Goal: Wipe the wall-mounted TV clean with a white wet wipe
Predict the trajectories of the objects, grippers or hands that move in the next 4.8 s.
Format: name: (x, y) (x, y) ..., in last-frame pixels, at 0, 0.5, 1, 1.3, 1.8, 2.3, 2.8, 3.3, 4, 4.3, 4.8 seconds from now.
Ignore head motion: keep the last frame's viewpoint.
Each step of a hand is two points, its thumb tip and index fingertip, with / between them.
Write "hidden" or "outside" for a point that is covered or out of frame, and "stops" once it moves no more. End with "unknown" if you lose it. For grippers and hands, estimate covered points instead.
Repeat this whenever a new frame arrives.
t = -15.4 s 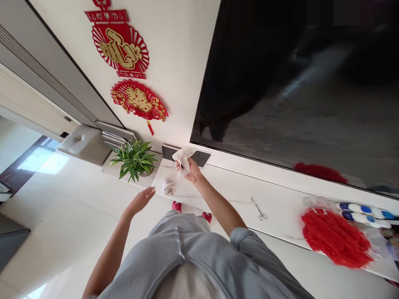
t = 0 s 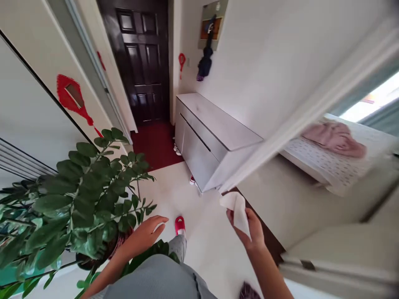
white wet wipe: (237, 208) (183, 141) (161, 114) (150, 111) (100, 102) (50, 94) (67, 96) (44, 92) hidden hidden hidden
left hand: (166, 224)/(170, 221) (162, 158)/(164, 161) (145, 135)/(147, 145) (128, 112)/(131, 117) (89, 117)/(92, 125) (52, 118)/(58, 126) (31, 102)/(37, 109) (20, 94)/(21, 93) (7, 88)/(6, 87) (8, 91)/(12, 92) (28, 100)/(30, 99)

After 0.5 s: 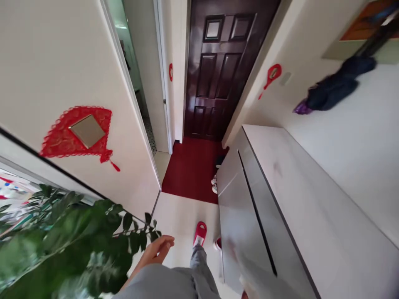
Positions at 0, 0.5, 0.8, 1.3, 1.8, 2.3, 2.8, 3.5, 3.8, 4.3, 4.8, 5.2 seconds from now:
white wet wipe: (221, 218) (209, 143) (198, 133) (155, 110) (127, 95) (140, 96) (130, 90) hidden hidden hidden (121, 95) (124, 95)
left hand: (170, 241)/(174, 240) (173, 174)/(172, 182) (170, 132)/(171, 137) (138, 124)/(138, 131) (119, 116)/(120, 123) (116, 99)/(118, 104) (116, 91)/(117, 90) (113, 85)/(114, 84) (113, 87)/(115, 88) (121, 94)/(122, 94) stops

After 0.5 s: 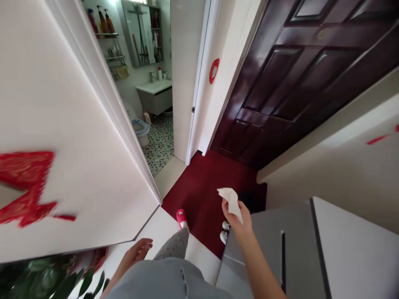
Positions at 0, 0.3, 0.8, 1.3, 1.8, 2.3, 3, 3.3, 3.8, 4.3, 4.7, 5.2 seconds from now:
white wet wipe: (231, 201) (221, 171) (178, 117) (157, 91) (173, 93) (166, 84) hidden hidden hidden (158, 87) stops
left hand: (151, 241)/(153, 241) (178, 163)/(180, 167) (151, 133)/(150, 140) (141, 114)/(142, 121) (148, 93)/(149, 98) (153, 82)/(155, 82) (154, 76)/(154, 75) (152, 78)/(154, 79) (158, 86)/(159, 86) stops
right hand: (234, 204)/(234, 198) (223, 172)/(221, 167) unknown

